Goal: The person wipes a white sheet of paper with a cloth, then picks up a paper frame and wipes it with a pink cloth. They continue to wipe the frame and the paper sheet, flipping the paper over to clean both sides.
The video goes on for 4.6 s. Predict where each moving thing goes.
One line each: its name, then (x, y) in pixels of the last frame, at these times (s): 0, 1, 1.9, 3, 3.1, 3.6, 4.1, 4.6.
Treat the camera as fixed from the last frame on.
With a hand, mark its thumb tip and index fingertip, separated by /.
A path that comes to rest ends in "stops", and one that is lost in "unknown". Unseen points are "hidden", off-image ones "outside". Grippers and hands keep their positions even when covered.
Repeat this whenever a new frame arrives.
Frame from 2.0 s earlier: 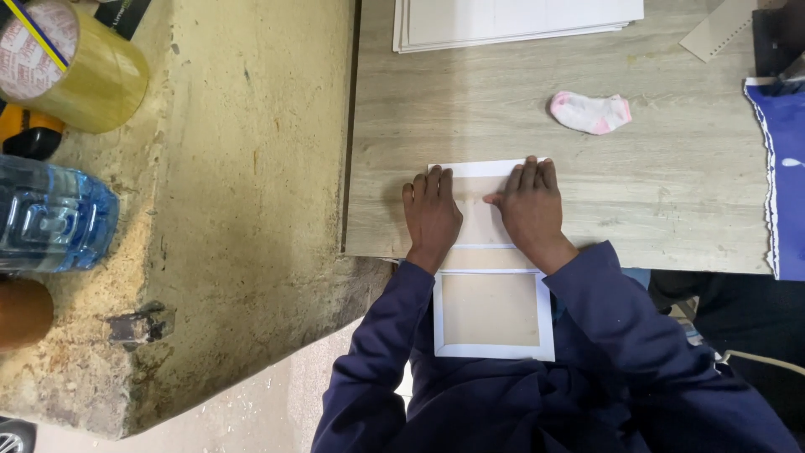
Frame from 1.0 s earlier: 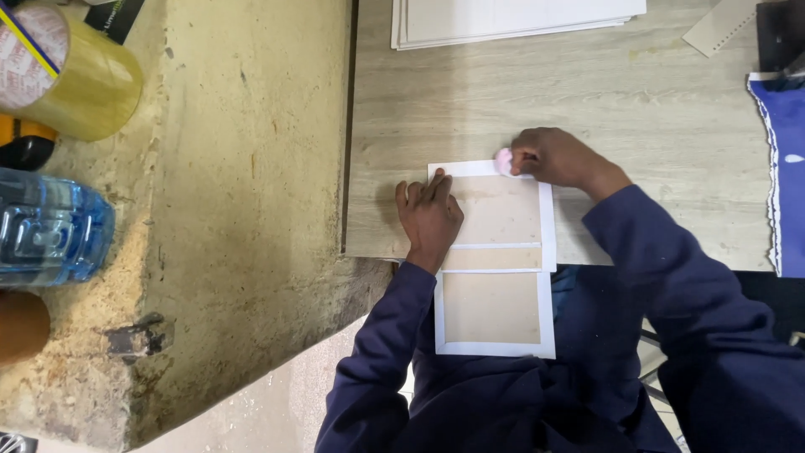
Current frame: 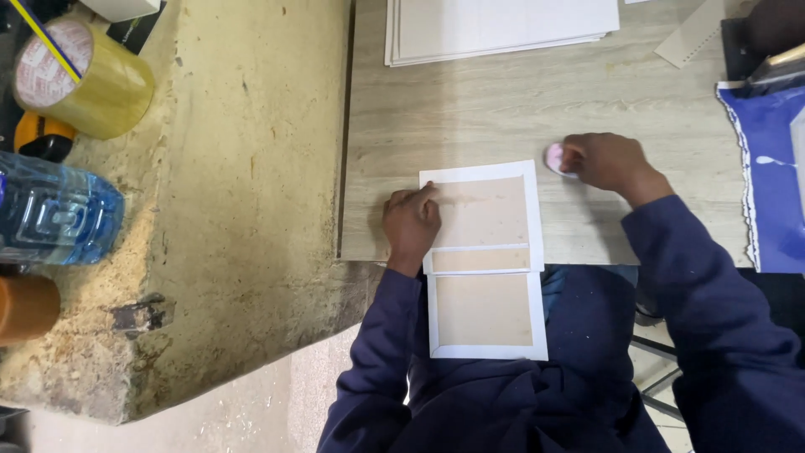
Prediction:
pink and white sock cloth: (556, 159) (610, 169) (710, 169) (539, 174) (535, 170) (518, 142) (516, 138) (496, 146)
white paper-wrapped cardboard cover: (483, 259) (457, 257) (512, 163) stops
left hand: (427, 202)/(433, 195) (425, 236)/(414, 226) (445, 205)/(426, 177) (472, 172)/(443, 150) stops
right hand: (567, 167)/(570, 165) (590, 182)/(612, 171) (714, 173)/(719, 180) (545, 201)/(534, 194) (541, 190)/(533, 186) (525, 145)/(524, 140) (520, 142)/(526, 141) (504, 151)/(506, 151)

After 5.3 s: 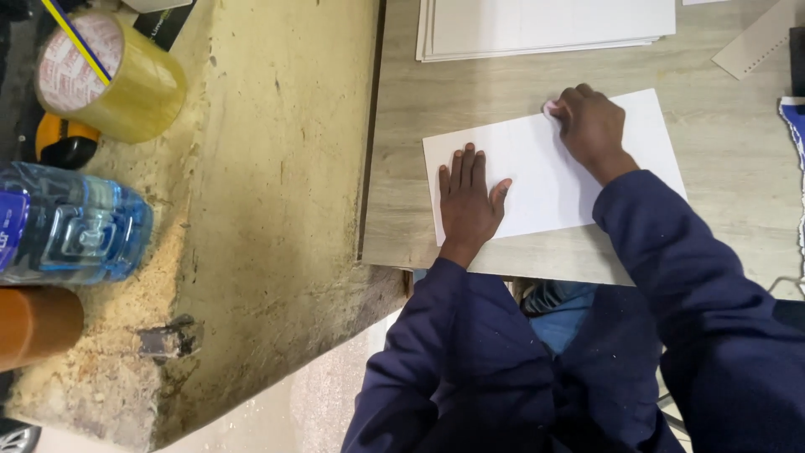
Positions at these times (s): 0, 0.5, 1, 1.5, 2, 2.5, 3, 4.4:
pink and white sock cloth: (551, 109) (553, 111) (561, 112) (638, 112) (534, 186) (545, 117) (545, 110) (546, 155)
right hand: (553, 108)/(560, 109) (556, 111)/(566, 113) (567, 118)/(568, 114) (639, 109)/(655, 114) (532, 196)/(541, 185) (550, 125)/(553, 122) (549, 113)/(553, 116) (551, 159)/(553, 163)

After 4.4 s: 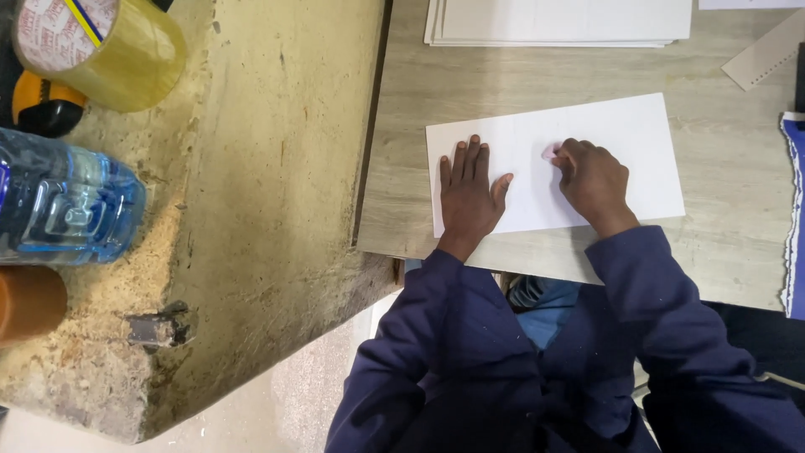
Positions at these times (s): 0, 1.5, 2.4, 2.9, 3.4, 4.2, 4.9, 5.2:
pink and white sock cloth: (552, 154) (532, 226) (521, 217) (510, 141) (508, 136) (514, 122) (469, 206) (458, 216)
left hand: (511, 175)/(485, 148) (484, 183)/(489, 161) (480, 178)/(469, 153) (474, 173)/(469, 153) (469, 171)/(472, 156) (437, 146)/(445, 132) (457, 153)/(443, 125) (464, 156)/(444, 125)
right hand: (557, 158)/(558, 162) (537, 236)/(536, 234) (530, 224)/(527, 228) (513, 144)/(515, 145) (514, 137)/(516, 140) (513, 124)/(522, 126) (466, 212)/(473, 208) (455, 223)/(459, 218)

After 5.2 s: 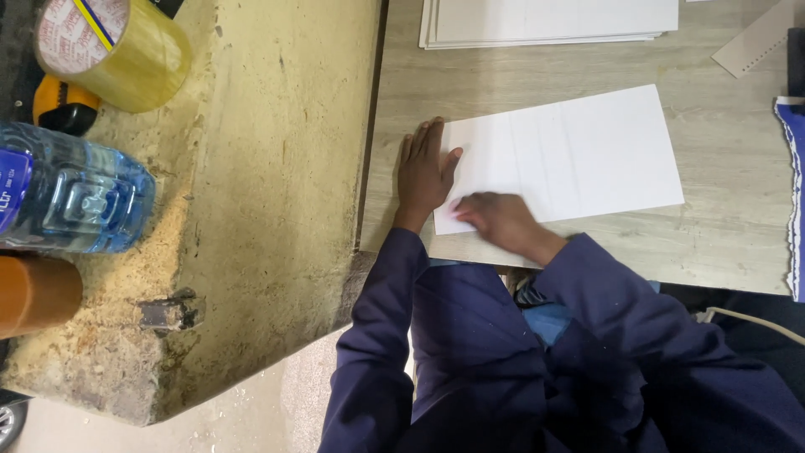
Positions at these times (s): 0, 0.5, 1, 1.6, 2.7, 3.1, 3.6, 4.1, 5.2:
pink and white sock cloth: (458, 210) (553, 136) (612, 125) (640, 125) (455, 198) (662, 169) (446, 230) (420, 208) (431, 220)
white paper-wrapped cardboard cover: (555, 161) (555, 161) (555, 161) (555, 161) (555, 161) (555, 161) (555, 161) (548, 177) outside
left hand: (462, 151)/(441, 123) (463, 153)/(443, 121) (463, 153)/(442, 122) (462, 152)/(442, 120) (453, 148)/(439, 122) (458, 153)/(440, 123) (444, 179)/(459, 174) (380, 173)/(397, 178) (406, 175)/(418, 194)
right hand: (455, 217)/(459, 213) (557, 138)/(562, 138) (613, 126)/(618, 130) (643, 123)/(654, 127) (455, 202)/(462, 206) (666, 168)/(677, 179) (451, 203)/(444, 200) (446, 287)/(464, 218) outside/(686, 1)

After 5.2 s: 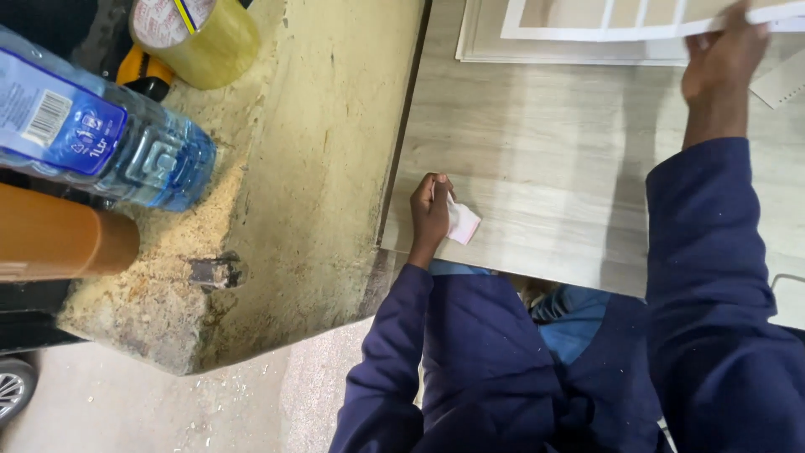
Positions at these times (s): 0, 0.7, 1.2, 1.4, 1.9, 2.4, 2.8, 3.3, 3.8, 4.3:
pink and white sock cloth: (460, 221) (479, 236) (689, 177) (670, 197) (540, 269) (542, 270) (715, 166) (549, 157) (587, 114) (612, 244)
white paper-wrapped cardboard cover: (654, 13) (598, 26) stops
left hand: (441, 176)/(450, 195) (471, 185)/(481, 175) (443, 200)/(418, 180) (438, 197)/(411, 180) (436, 195)/(407, 179) (454, 207)/(435, 190) (423, 199)/(411, 183) (415, 201)/(419, 196) (416, 198)/(423, 201) (414, 198)/(425, 199)
right hand: (712, 16)/(729, 30) (480, 213)/(485, 192) (691, 180)/(694, 173) (660, 208)/(676, 219) (557, 260)/(570, 271) (555, 257)/(569, 249) (723, 159)/(753, 156) (565, 151)/(566, 158) (601, 116)/(606, 109) (623, 267)/(631, 269)

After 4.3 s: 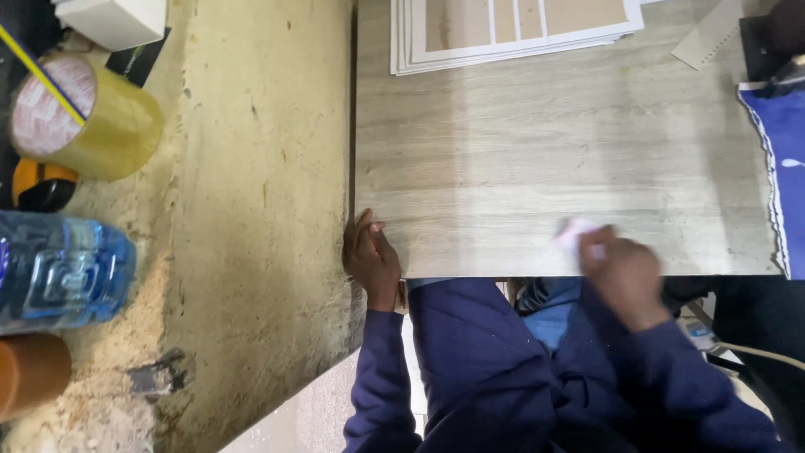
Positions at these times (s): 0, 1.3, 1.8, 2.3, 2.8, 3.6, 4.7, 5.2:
pink and white sock cloth: (575, 233) (430, 229) (434, 222) (431, 225) (428, 252) (451, 332) (406, 127) (406, 127)
folded white cardboard cover with loose flaps: hidden outside outside outside (528, 140) (498, 241) (499, 245) (505, 249)
left hand: (372, 227)/(385, 225) (432, 230)/(426, 219) (434, 227)/(425, 217) (433, 229)/(423, 218) (422, 253)/(431, 235) (428, 312)/(434, 276) (443, 277)/(447, 259) (446, 280)/(459, 270)
right hand: (589, 255)/(597, 254) outside outside outside (568, 189)/(557, 189) (461, 316)/(452, 305) (516, 296)/(520, 297) (529, 292)/(532, 296)

